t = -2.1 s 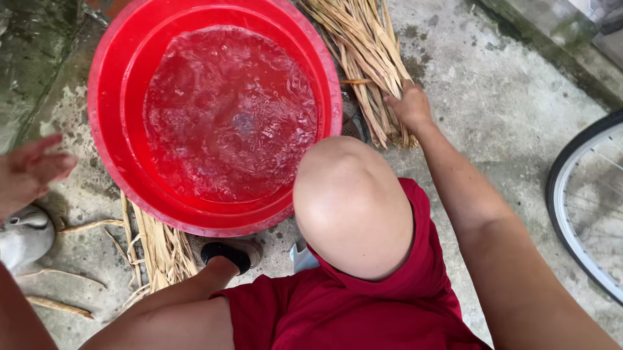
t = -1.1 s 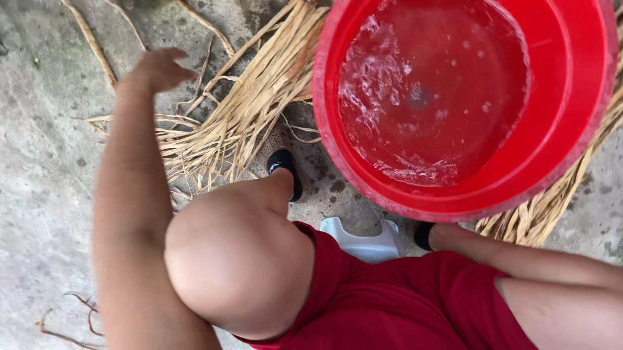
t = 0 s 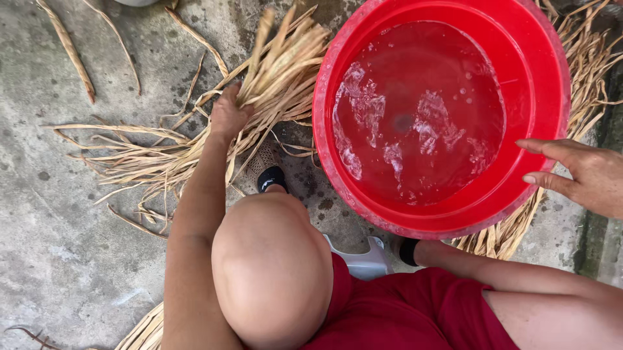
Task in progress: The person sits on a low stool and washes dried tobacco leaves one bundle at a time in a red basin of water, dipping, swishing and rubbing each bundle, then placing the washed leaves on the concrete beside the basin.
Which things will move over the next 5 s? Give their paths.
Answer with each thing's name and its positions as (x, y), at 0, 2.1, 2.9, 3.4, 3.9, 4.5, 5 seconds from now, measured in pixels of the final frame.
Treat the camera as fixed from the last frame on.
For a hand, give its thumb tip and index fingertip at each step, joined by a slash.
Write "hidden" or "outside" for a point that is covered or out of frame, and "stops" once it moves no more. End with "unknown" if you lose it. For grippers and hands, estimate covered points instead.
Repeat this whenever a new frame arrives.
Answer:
bundle of dried tobacco leaves: (268, 66) (443, 54) (430, 92) (429, 103) (410, 106) (409, 107) (393, 113)
left hand: (253, 102)/(245, 94) outside unknown
right hand: (526, 182)/(522, 146) (451, 118)/(463, 118) (395, 144)/(421, 136) (431, 129)/(435, 135) (396, 139)/(406, 143) (404, 126)/(394, 125) (398, 134)/(398, 137)

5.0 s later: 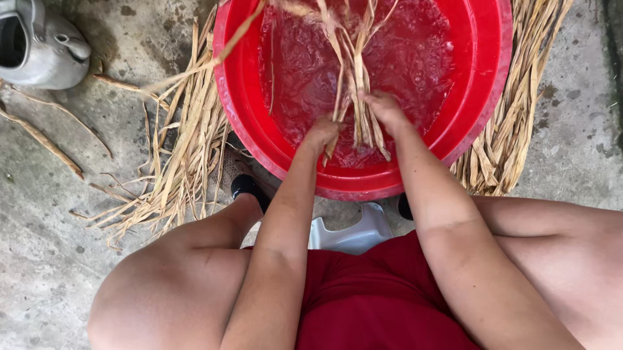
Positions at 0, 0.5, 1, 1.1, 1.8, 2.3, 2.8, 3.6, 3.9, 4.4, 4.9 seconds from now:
bundle of dried tobacco leaves: (352, 68) (353, 67) (347, 52) (343, 52) (328, 60) (341, 131) (314, 63) (294, 66) (351, 123) (295, 65) (345, 139)
left hand: (346, 117)/(343, 113) (341, 107)/(348, 105) (350, 120)/(348, 106) (349, 115)/(351, 113) (295, 128)/(299, 134) (291, 209)/(293, 205) (318, 149)/(317, 173) (304, 147)/(308, 163) (334, 195)/(324, 206) (273, 135)/(279, 156) (284, 214)/(296, 213)
right hand: (364, 88)/(370, 91) (358, 92)/(352, 93) (337, 91)/(333, 105) (332, 93)/(330, 104) (433, 26)/(417, 38) (408, 62)/(406, 56) (290, 86)/(285, 90) (305, 76)/(300, 79) (342, 80)/(346, 84) (314, 74)/(317, 79) (435, 41)/(422, 41)

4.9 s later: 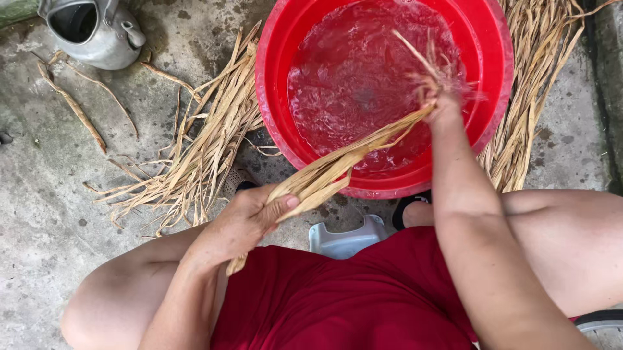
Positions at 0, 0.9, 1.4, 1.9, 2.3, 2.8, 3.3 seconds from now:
bundle of dried tobacco leaves: (355, 151) (333, 71) (332, 67) (335, 64) (322, 65) (336, 83) (345, 84)
left hand: (296, 197)/(304, 203) (342, 132)/(332, 139) (348, 120)/(341, 137) (363, 116)/(366, 126) (340, 109)/(346, 118) (361, 156)/(342, 147) (355, 148)/(353, 147)
right hand: (445, 81)/(433, 80) (371, 120)/(385, 119) (388, 108)/(386, 110) (372, 106)/(360, 120) (350, 116)/(346, 117) (354, 155)/(352, 149) (357, 147)/(355, 145)

